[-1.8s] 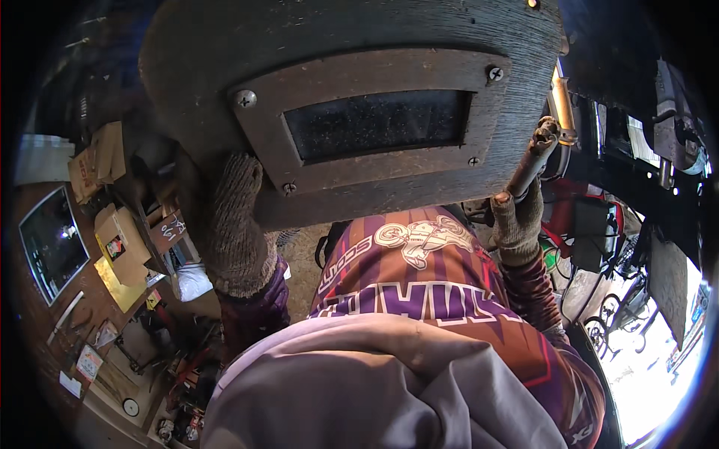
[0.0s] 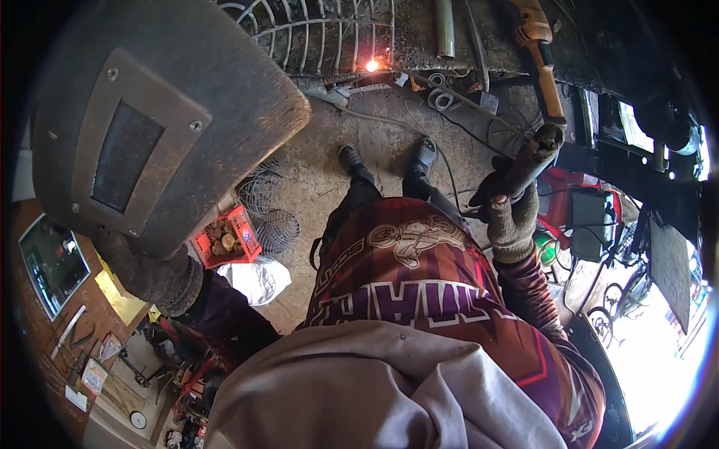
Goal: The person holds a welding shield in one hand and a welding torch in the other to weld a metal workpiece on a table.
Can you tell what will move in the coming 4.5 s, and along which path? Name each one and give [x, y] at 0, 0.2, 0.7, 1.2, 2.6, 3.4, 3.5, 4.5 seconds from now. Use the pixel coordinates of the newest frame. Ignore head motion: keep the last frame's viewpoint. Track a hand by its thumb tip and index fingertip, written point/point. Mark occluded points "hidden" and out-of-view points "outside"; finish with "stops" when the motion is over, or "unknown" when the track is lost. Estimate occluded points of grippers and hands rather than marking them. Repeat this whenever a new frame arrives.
handheld welding shield: [152, 135] [144, 143] [186, 130] [139, 139] [326, 112] [324, 115] [324, 115] [130, 159]
welding torch (electrode holder): [530, 163] [518, 155] [510, 151] [510, 149] [509, 145] [505, 139] [503, 139] [520, 142]
left hand: [144, 223]/[102, 209] [156, 219]/[100, 215] [123, 235]/[111, 204] [149, 220]/[98, 214] [212, 199]/[196, 186] [176, 208]/[166, 176] [173, 207]/[166, 172] [128, 241]/[98, 236]
right hand: [493, 196]/[497, 159] [482, 191]/[487, 153] [478, 187]/[483, 148] [479, 185]/[481, 148] [474, 181]/[482, 145] [467, 179]/[475, 144] [467, 179]/[476, 144] [487, 181]/[486, 145]

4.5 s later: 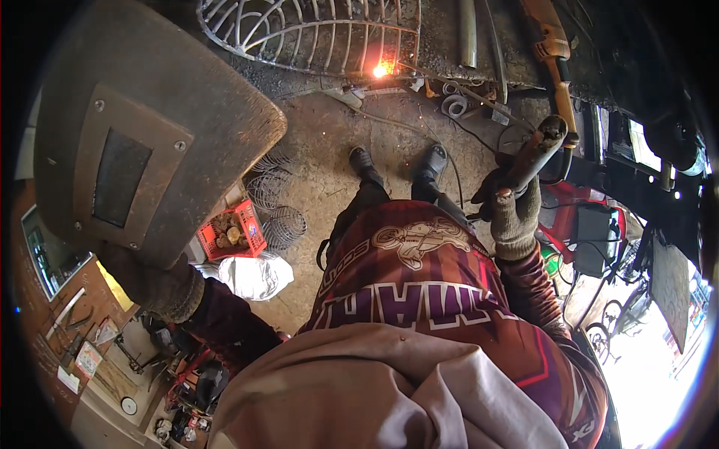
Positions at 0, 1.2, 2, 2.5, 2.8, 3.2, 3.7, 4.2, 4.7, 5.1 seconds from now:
handheld welding shield: [144, 146] [162, 149] [280, 118] [312, 110] [307, 109] [179, 134] [232, 118] [304, 112] stops
welding torch (electrode holder): [535, 155] [491, 133] [477, 122] [477, 122] [478, 123] [478, 123] [473, 121] [489, 135] [494, 118] [493, 121]
left hand: [137, 229]/[105, 222] [143, 232]/[117, 218] [167, 210]/[155, 179] [213, 192]/[185, 174] [213, 189]/[176, 172] [142, 230]/[113, 211] [144, 217]/[125, 188] [202, 187]/[161, 163] [221, 191]/[174, 168] [201, 194]/[168, 170]
right hand: [502, 191]/[501, 156] [457, 174]/[466, 135] [446, 163]/[455, 129] [445, 168]/[459, 123] [447, 167]/[457, 123] [446, 168]/[456, 128] [446, 165]/[455, 126] [445, 164]/[461, 118] [446, 162]/[459, 121] [447, 163]/[459, 127]

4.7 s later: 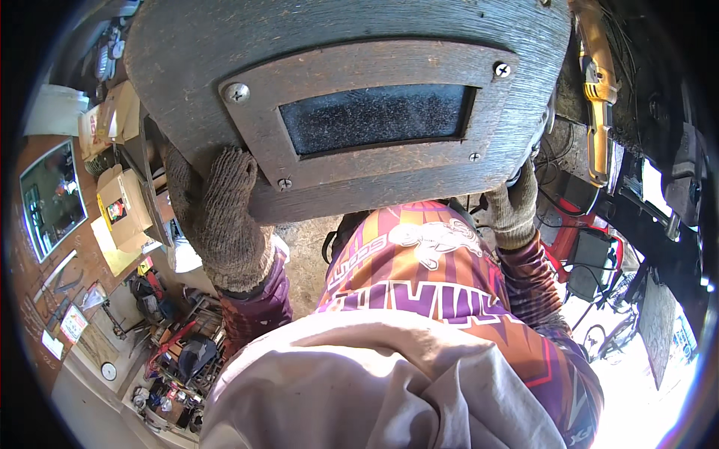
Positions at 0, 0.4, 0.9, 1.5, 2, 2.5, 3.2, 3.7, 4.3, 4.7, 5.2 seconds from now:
handheld welding shield: [359, 99] [358, 100] [356, 103] [355, 101] [356, 101] [336, 97] [155, 119] [168, 110] [156, 143] [161, 126] [194, 110]
welding torch (electrode holder): [536, 144] [535, 146] [535, 145] [533, 146] [533, 149] [532, 152] [536, 160] [534, 179] [533, 164] [520, 159] [505, 162]
left hand: [254, 173]/[203, 141] [228, 173]/[194, 141] [220, 174]/[181, 139] [211, 176]/[184, 140] [232, 171]/[194, 138] [219, 181]/[190, 149] [119, 227]/[101, 199] [130, 205]/[109, 184] [114, 253]/[110, 213] [115, 235]/[103, 196] [129, 208]/[126, 176]
right hand: [486, 178]/[500, 137] [486, 179]/[499, 143] [483, 183]/[499, 138] [482, 179]/[499, 132] [484, 177]/[497, 141] [502, 186]/[502, 147] [501, 194]/[504, 153] [496, 207]/[504, 167] [507, 197]/[507, 152] [488, 188]/[493, 155] [468, 192]/[486, 153]

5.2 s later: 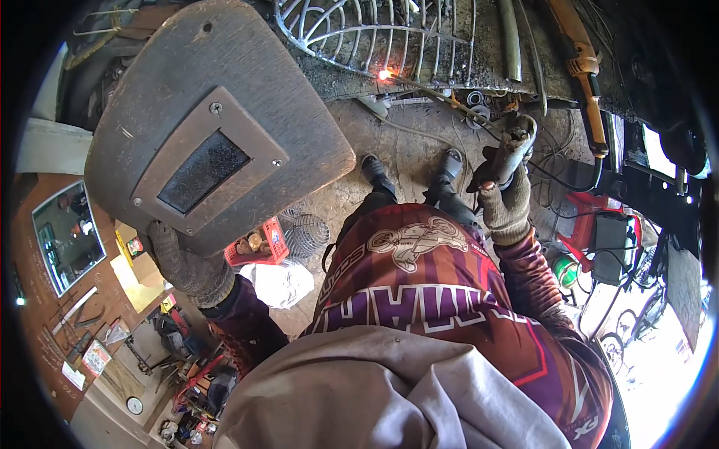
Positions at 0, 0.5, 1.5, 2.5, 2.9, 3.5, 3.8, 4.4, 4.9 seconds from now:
handheld welding shield: [211, 137] [217, 139] [247, 132] [216, 127] [206, 128] [205, 130] [234, 134] [292, 119] [336, 109]
welding torch (electrode holder): [509, 152] [507, 147] [500, 141] [504, 142] [506, 140] [497, 133] [491, 131] [488, 129] [512, 128]
left hand: [154, 231]/[149, 202] [160, 230]/[155, 202] [179, 220]/[165, 190] [170, 223]/[155, 205] [196, 216]/[157, 206] [174, 226]/[150, 212] [173, 227]/[159, 204] [191, 212]/[173, 183] [237, 192]/[213, 169]
right hand: [479, 185]/[490, 148] [477, 181]/[488, 144] [472, 175]/[485, 141] [475, 177]/[486, 143] [476, 177]/[486, 141] [470, 169]/[476, 136] [465, 166]/[472, 133] [461, 163]/[468, 142] [466, 162]/[480, 123]

